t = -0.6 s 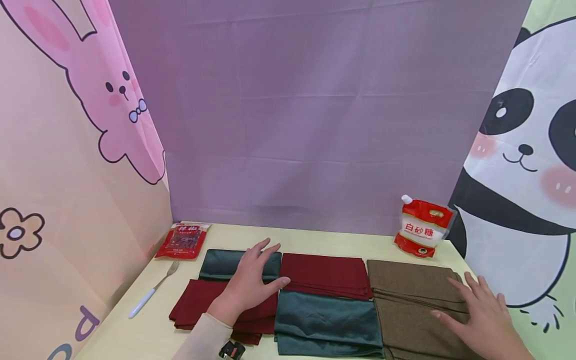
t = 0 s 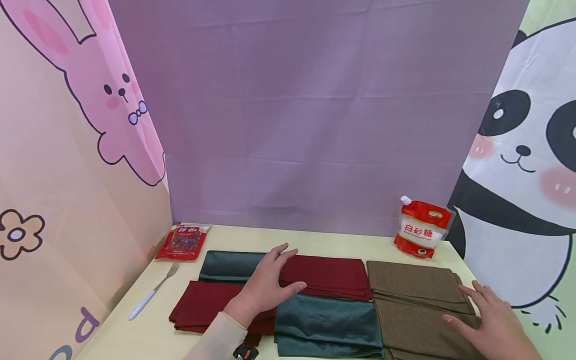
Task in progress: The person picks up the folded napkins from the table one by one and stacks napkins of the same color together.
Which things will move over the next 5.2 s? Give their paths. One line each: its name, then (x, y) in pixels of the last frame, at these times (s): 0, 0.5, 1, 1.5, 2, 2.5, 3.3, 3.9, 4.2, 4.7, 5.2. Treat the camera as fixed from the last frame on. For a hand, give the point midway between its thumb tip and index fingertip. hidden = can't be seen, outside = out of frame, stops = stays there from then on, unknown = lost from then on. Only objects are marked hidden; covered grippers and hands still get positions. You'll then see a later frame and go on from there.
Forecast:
folded brown napkin: (427, 331) (427, 331) (427, 331) (427, 331) (427, 331) (427, 331) (435, 333) (436, 335) (437, 335) (439, 334) (439, 330)
left hand: (311, 264) (330, 269) (345, 274) (359, 286) (372, 294) (380, 298) (392, 305) (392, 306) (393, 308) (397, 304) (399, 300)
right hand: (456, 296) (467, 300) (472, 305) (474, 318) (474, 324) (477, 323) (477, 328) (482, 323) (486, 319) (488, 317) (492, 306)

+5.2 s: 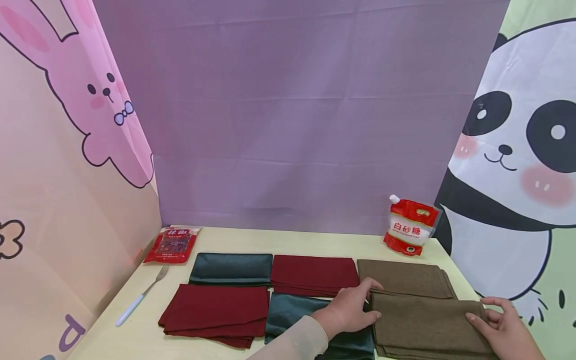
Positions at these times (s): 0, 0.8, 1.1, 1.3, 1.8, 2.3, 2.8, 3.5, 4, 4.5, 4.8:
folded brown napkin: (427, 325) (427, 323) (427, 316) (427, 310) (426, 298) (421, 289) (411, 282) (407, 283) (407, 279) stops
left hand: (389, 297) (393, 306) (395, 298) (395, 292) (392, 281) (385, 275) (376, 271) (374, 275) (375, 276) (380, 280) (380, 281)
right hand: (477, 300) (471, 306) (467, 300) (469, 295) (468, 287) (465, 281) (451, 273) (445, 275) (446, 275) stops

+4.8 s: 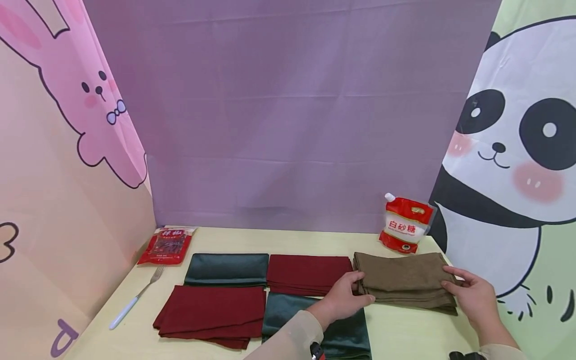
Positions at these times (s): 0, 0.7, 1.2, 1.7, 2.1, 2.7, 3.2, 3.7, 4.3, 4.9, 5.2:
left hand: (377, 280) (376, 281) (378, 282) (378, 285) (378, 285) (374, 282) (360, 281) (338, 279) (313, 280) (292, 286) (288, 286)
right hand: (445, 272) (449, 276) (452, 278) (452, 279) (451, 279) (454, 276) (446, 271) (420, 270) (392, 279) (379, 285) (376, 290)

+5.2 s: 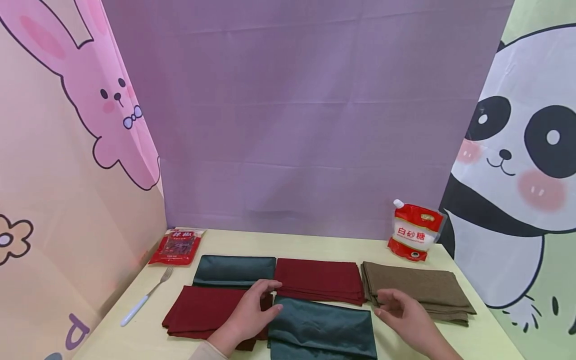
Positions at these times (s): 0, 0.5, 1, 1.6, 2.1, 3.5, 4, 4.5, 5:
folded teal satin napkin: (322, 331) (322, 331) (322, 331) (324, 332) (324, 342) (324, 345) (325, 342) (325, 338) (325, 337)
left hand: (294, 290) (288, 289) (288, 294) (293, 301) (294, 310) (292, 319) (292, 313) (292, 304) (297, 300)
right hand: (383, 297) (380, 303) (376, 308) (374, 312) (374, 321) (376, 333) (376, 329) (375, 321) (371, 308)

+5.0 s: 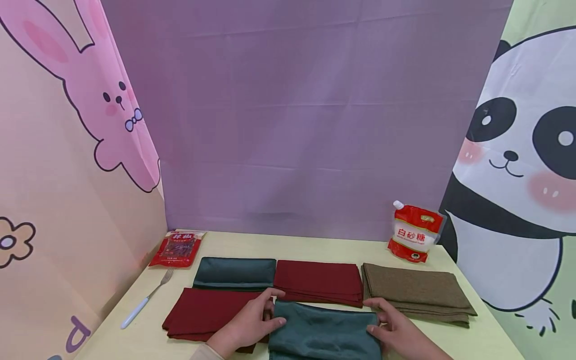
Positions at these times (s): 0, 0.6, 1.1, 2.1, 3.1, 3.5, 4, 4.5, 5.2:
folded teal satin napkin: (325, 334) (325, 333) (325, 331) (323, 322) (321, 310) (315, 302) (304, 292) (294, 282) (285, 269)
left hand: (297, 302) (299, 306) (298, 301) (295, 295) (290, 286) (284, 279) (274, 271) (265, 262) (257, 249)
right hand: (372, 309) (373, 322) (373, 322) (371, 316) (369, 300) (363, 290) (354, 281) (344, 276) (336, 264)

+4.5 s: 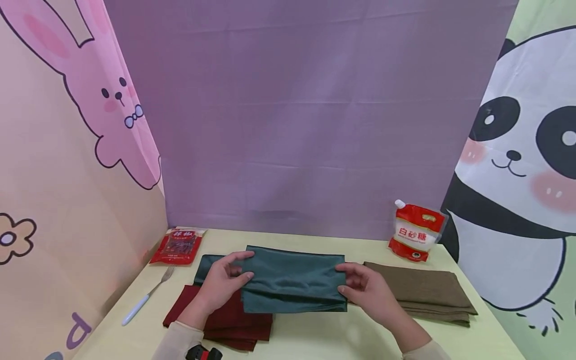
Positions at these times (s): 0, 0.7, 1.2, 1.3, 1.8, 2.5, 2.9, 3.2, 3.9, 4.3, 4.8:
folded teal satin napkin: (295, 281) (286, 268) (280, 262) (279, 260) (275, 258) (270, 258) (264, 257) (260, 257) (251, 259) (247, 260) (240, 263)
left hand: (266, 261) (258, 247) (253, 242) (252, 240) (250, 240) (245, 241) (240, 242) (235, 242) (229, 245) (228, 247) (221, 247)
right hand: (345, 275) (337, 263) (330, 258) (329, 257) (325, 255) (319, 254) (312, 251) (307, 251) (297, 254) (293, 256) (286, 259)

